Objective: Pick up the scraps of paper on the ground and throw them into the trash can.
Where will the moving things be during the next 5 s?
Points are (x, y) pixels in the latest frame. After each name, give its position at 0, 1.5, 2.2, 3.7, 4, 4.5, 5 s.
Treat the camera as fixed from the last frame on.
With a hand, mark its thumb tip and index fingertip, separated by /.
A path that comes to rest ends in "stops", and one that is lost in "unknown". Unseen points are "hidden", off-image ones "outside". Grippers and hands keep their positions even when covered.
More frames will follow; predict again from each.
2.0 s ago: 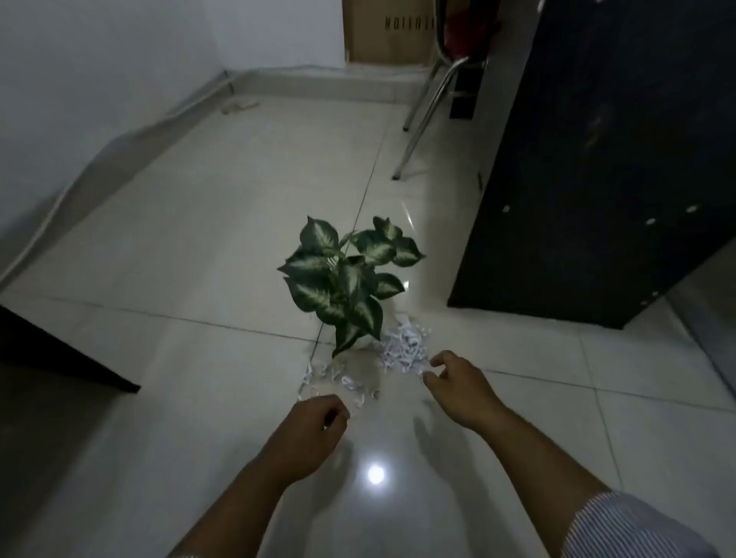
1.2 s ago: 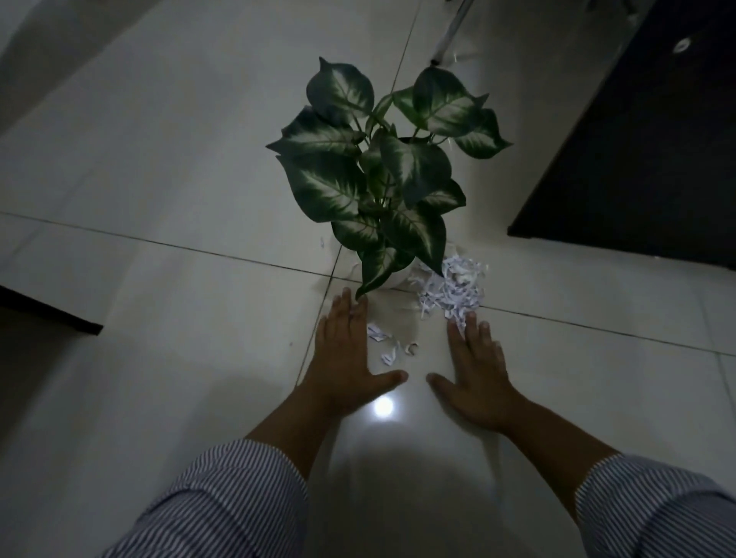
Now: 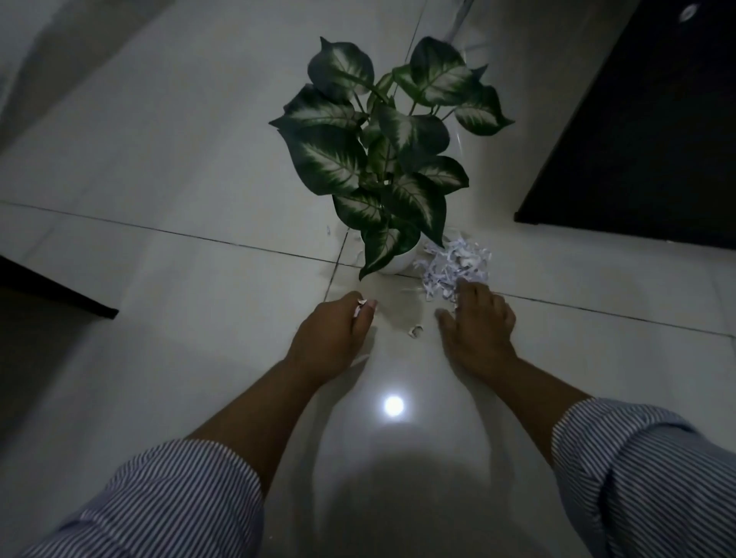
bunch of white paper scraps: (360, 307) outside hidden hidden hidden hidden hidden
bunch of white paper scraps: (458, 290) outside hidden hidden hidden hidden hidden
bunch of white paper scraps: (453, 263) (453, 263) (453, 263) (453, 263) (453, 263) (453, 263) (446, 292)
left hand: (372, 301)/(365, 324) outside unknown
right hand: (441, 309)/(459, 280) outside unknown

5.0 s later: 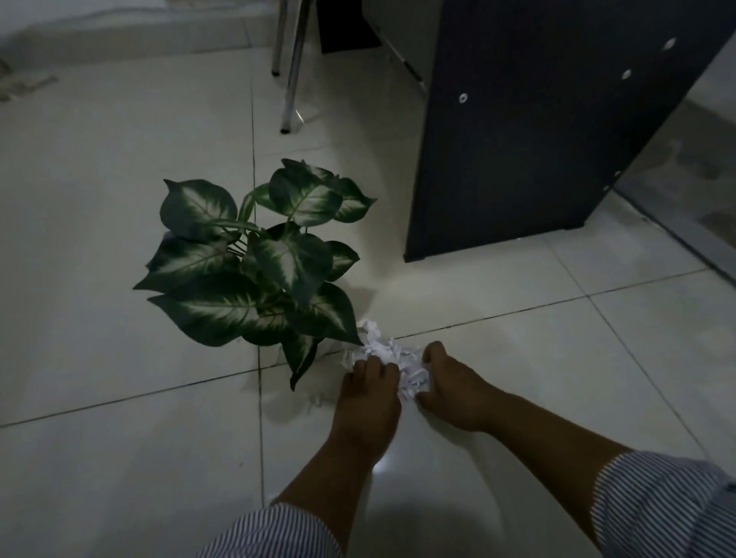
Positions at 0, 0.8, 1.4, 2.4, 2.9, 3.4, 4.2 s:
bunch of white paper scraps: (377, 354) (419, 329) (486, 305) outside outside outside hidden
bunch of white paper scraps: (414, 377) (422, 391) (471, 424) outside hidden hidden hidden
left hand: (389, 415)/(391, 394) (434, 331)/(414, 335) (512, 309)/(480, 322) outside outside unknown
right hand: (413, 393)/(422, 365) (411, 405)/(418, 368) (474, 419)/(488, 426) outside outside outside outside

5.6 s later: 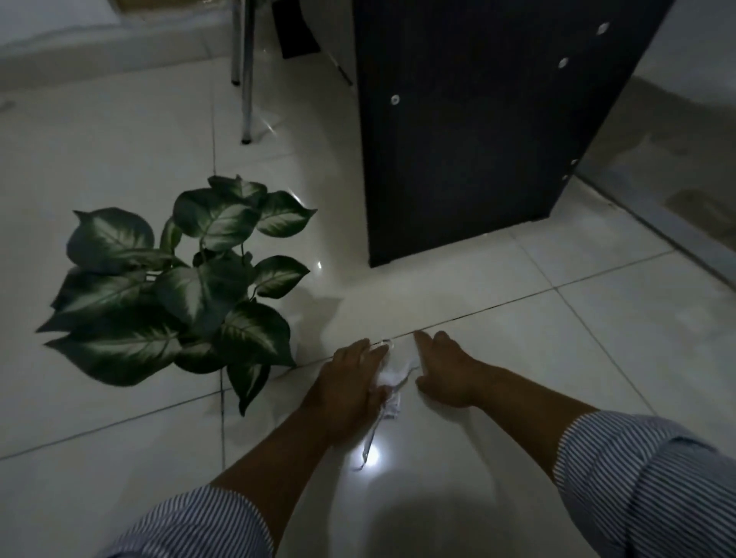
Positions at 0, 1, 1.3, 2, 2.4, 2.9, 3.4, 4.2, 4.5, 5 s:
bunch of white paper scraps: (388, 385) (364, 343) (339, 365) (274, 443) (282, 438) (322, 424) (461, 358) outside outside outside
bunch of white paper scraps: hidden (391, 390) (379, 415) (317, 406) (336, 385) (359, 397) (554, 354) outside hidden hidden
left hand: (387, 385)/(384, 342) (353, 323)/(346, 350) (350, 364)/(330, 380) (285, 438)/(274, 449) (299, 429)/(283, 442) (330, 421)/(322, 425) (471, 360)/(445, 372) outside outside outside
right hand: (413, 375)/(420, 327) (379, 395)/(386, 361) (387, 424)/(376, 415) (314, 415)/(321, 384) (348, 397)/(342, 380) (357, 394)/(369, 415) (553, 351)/(573, 389) outside outside outside

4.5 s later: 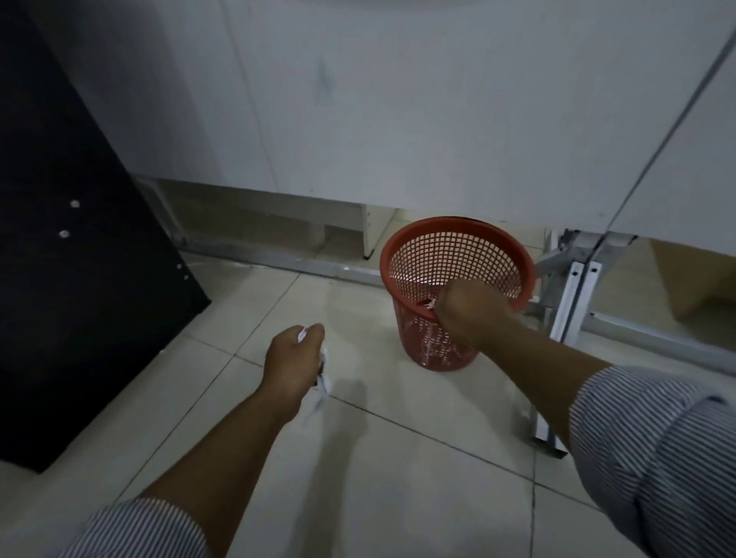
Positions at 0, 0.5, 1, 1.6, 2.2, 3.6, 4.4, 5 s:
bunch of white paper scraps: (315, 362) (431, 251) hidden hidden hidden hidden hidden hidden
left hand: (319, 331)/(321, 350) (404, 179)/(407, 221) (395, 242)/(401, 260) (247, 380)/(258, 388) outside outside outside outside
right hand: (441, 300)/(449, 312) (439, 289)/(448, 311) (439, 291)/(452, 287) (299, 364)/(303, 350) outside/(96, 554) outside outside outside

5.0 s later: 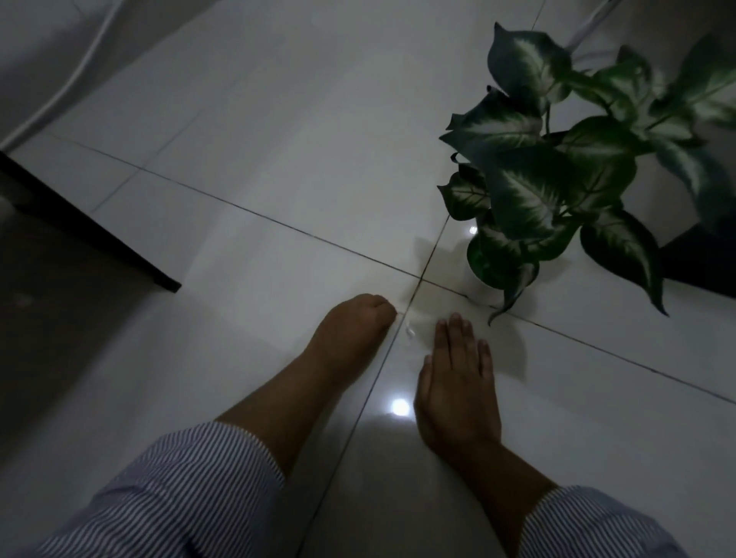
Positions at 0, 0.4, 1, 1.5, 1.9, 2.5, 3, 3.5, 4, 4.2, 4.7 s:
thin white paper strips: (405, 326) (357, 373) (367, 371) (356, 367) (336, 391) (346, 401) (342, 390) (404, 399) (510, 409) (503, 420) (506, 439)
small white paper bits: hidden hidden (439, 375) (459, 403) (477, 428) (450, 404) (427, 390) (554, 388) outside outside outside
left hand: (382, 324)/(384, 324) (346, 377)/(340, 340) (374, 359)/(359, 339) (347, 351)/(347, 357) (333, 372)/(335, 382) (339, 382)/(345, 390) (337, 372)/(339, 376) (395, 380)/(390, 396) (478, 389)/(477, 393) (468, 397)/(475, 402) (473, 416)/(469, 406)
right hand: (431, 358)/(446, 321) (434, 358)/(446, 323) (433, 377)/(446, 337) (454, 406)/(446, 392) (482, 432)/(475, 426) (464, 411)/(453, 410) (443, 392)/(439, 398) (547, 394)/(546, 391) outside outside outside

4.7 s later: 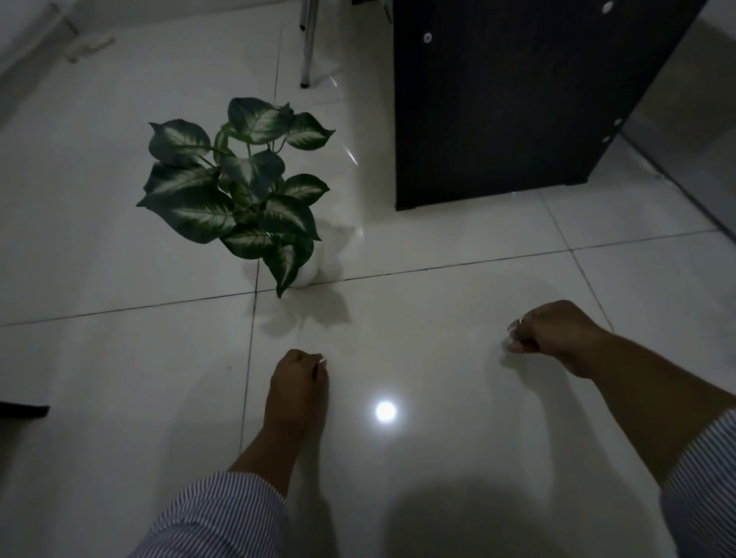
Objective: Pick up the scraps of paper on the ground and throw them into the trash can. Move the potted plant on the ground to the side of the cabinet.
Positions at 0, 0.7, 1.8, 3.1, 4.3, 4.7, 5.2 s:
potted plant with green leaves: (244, 193) (244, 193) (244, 193) (244, 193) (244, 193) (250, 185) (356, 172)
thin white paper strips: (321, 362) (316, 362) (590, 291) hidden hidden hidden hidden
small white paper bits: (514, 328) (510, 332) outside hidden hidden hidden hidden
left hand: (317, 364)/(318, 360) (313, 360)/(312, 366) (608, 300)/(610, 312) outside (293, 300)/(261, 296) (280, 252)/(293, 241) (387, 279)/(390, 257)
right hand: (510, 340)/(511, 335) (510, 344)/(508, 340) outside outside (402, 331)/(409, 294) (405, 321)/(407, 285) (383, 300)/(420, 249)

